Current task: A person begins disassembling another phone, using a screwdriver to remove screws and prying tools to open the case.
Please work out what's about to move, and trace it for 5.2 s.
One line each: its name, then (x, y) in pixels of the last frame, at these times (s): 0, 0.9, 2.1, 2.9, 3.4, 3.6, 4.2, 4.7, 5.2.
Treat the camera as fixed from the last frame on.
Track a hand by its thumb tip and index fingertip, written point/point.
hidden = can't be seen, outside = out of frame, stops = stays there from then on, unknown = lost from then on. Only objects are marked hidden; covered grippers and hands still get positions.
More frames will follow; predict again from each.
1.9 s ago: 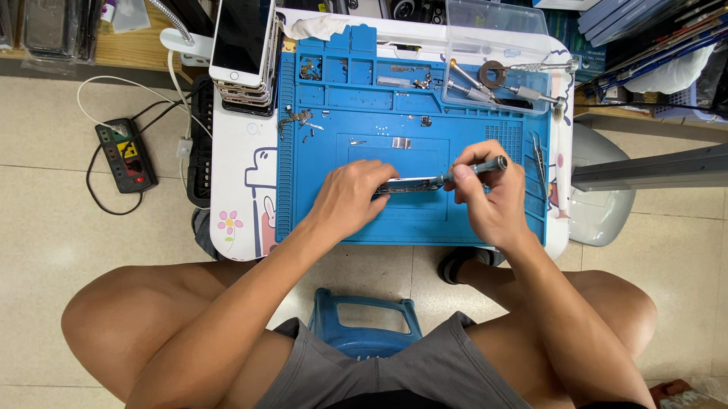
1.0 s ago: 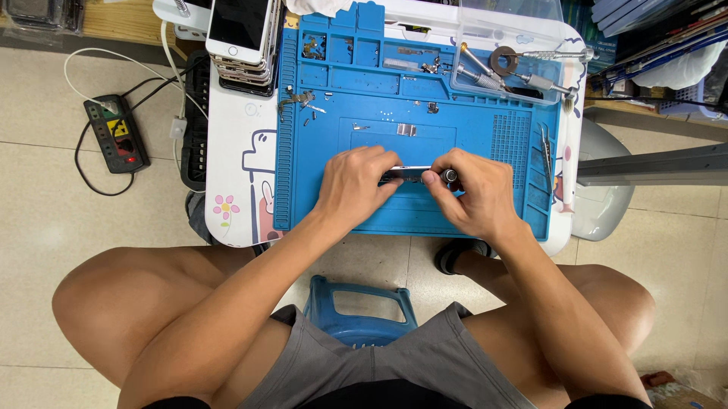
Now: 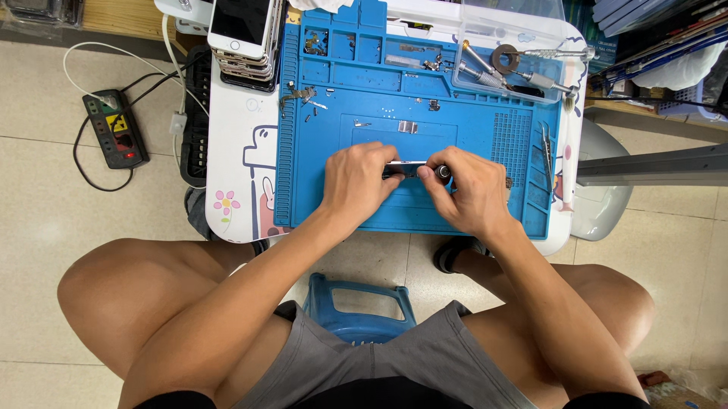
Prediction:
right hand: (424, 165)/(428, 171) (425, 165)/(418, 161) (418, 152)/(414, 145) (419, 147)/(411, 139) (423, 149)/(415, 141) (418, 145)/(413, 139) stops

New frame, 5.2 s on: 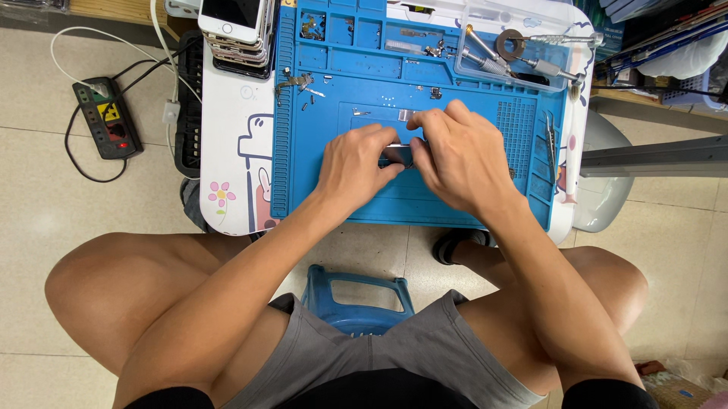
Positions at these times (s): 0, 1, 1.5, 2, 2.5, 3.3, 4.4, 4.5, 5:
blue and silver precision screwdriver: hidden hidden hidden hidden (430, 151) (470, 163) (497, 125) (480, 130) (458, 134)
opened white smartphone: (398, 156) (398, 157) (399, 158) (398, 157) (400, 158) (409, 160) (409, 157) (406, 158) (415, 164)
left hand: (394, 163)/(390, 152) (386, 166)/(393, 155) (384, 166)/(395, 152) (388, 164)/(394, 152) (393, 166)/(391, 153) (390, 165)/(391, 160) (390, 167)/(399, 148) (393, 168)/(399, 150) (400, 121)/(402, 136)
right hand: (415, 136)/(415, 130) (419, 138)/(418, 137) (418, 141)/(418, 137) (415, 141)/(415, 137) (424, 144)/(420, 137) (455, 155)/(471, 123) (489, 133)/(474, 137) (447, 148)/(453, 147) (448, 158)/(452, 164)

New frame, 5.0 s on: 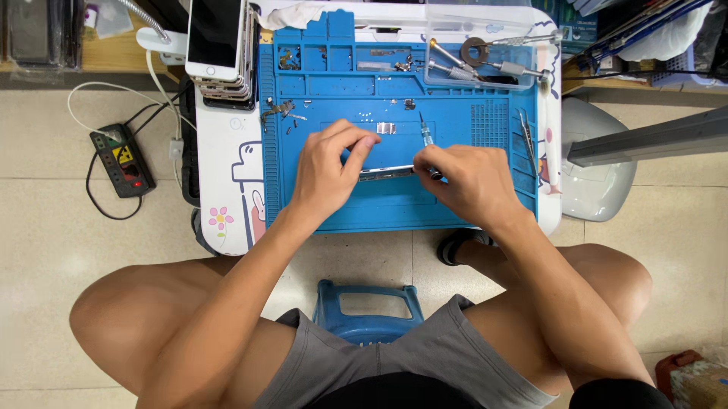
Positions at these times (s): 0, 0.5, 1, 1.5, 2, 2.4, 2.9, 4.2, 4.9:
blue and silver precision screwdriver: (429, 142) (426, 140) (427, 137) (426, 134) (427, 135) (428, 136) (426, 141) (460, 135) (448, 139)
left hand: (372, 135)/(377, 148) (380, 102)/(385, 102) (413, 76)/(411, 84) (410, 79)/(409, 81) (401, 77)/(400, 84) (398, 79)/(397, 81) (373, 49)/(372, 67) (385, 164)/(388, 169) (391, 169)/(392, 172)
right hand: (424, 165)/(425, 170) (428, 169)/(424, 169) (433, 160)/(429, 164) (431, 159)/(429, 165) (434, 161)/(431, 166) (433, 158)/(434, 167) (430, 162)/(431, 170) (441, 134)/(448, 132) (426, 137)/(428, 140)

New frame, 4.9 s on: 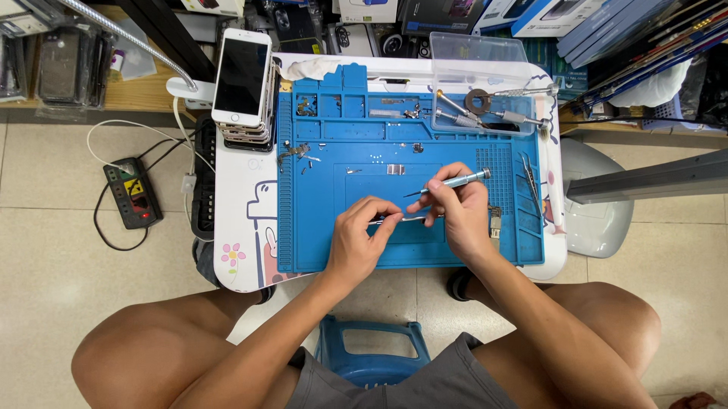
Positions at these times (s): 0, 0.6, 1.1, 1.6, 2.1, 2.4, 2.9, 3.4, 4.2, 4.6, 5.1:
right hand: (432, 181)/(433, 183) (420, 183)/(423, 186) (419, 188)/(423, 190) (421, 190)/(425, 192) (421, 192)/(425, 194) (421, 191)/(425, 193) (423, 193)/(428, 194) (423, 192)/(426, 194) (422, 190)/(426, 192) (426, 178)/(429, 181) (424, 177)/(428, 180)

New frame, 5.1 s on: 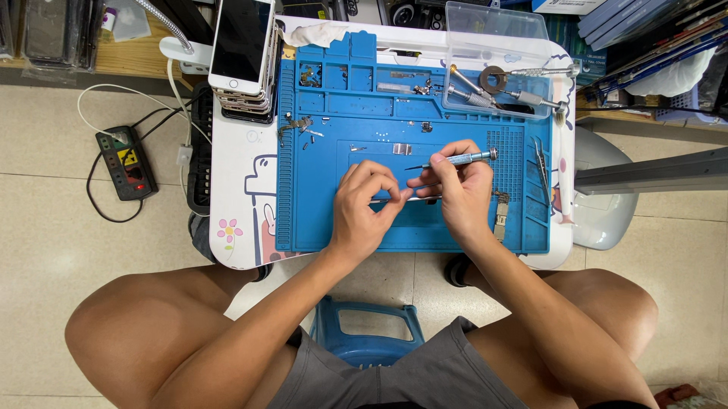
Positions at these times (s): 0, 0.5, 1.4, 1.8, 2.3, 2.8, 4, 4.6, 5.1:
blue and silver precision screwdriver: (457, 160) (457, 159) (454, 156) (447, 162) (451, 161) (453, 166) (452, 161) (493, 166) (459, 179)
opened white smartphone: (409, 199) (410, 198) (411, 195) (402, 199) (401, 202) (406, 208) (401, 201) (414, 197) (398, 187)
left hand: (410, 188)/(396, 200) (409, 188)/(395, 206) (411, 184)/(413, 185) (401, 185)/(395, 195) (385, 199)/(367, 216) (399, 215)/(404, 227) (380, 227)/(381, 187) (381, 197)/(384, 192) (366, 192)/(376, 182)
right hand: (435, 156)/(439, 159) (435, 155)/(437, 157) (432, 151)/(434, 153) (425, 158)/(427, 161) (430, 159)/(431, 161) (431, 164)/(432, 167) (429, 158)/(431, 161) (463, 160)/(467, 162) (456, 165)/(445, 175)

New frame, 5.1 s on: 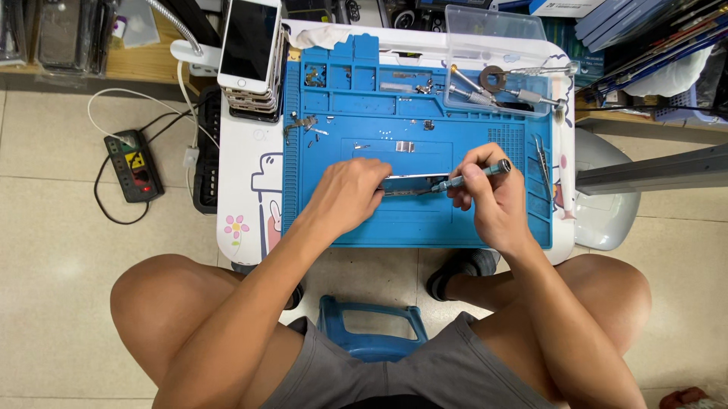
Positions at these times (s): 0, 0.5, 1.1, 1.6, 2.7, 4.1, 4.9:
blue and silver precision screwdriver: (470, 177) (436, 183) (437, 180) (433, 180) hidden hidden hidden
right hand: (468, 163)/(456, 174) (431, 169)/(428, 183) (420, 171)/(426, 181) (418, 171)/(422, 181) (409, 173)/(405, 171) (408, 164)/(403, 160) (406, 166)/(405, 159)

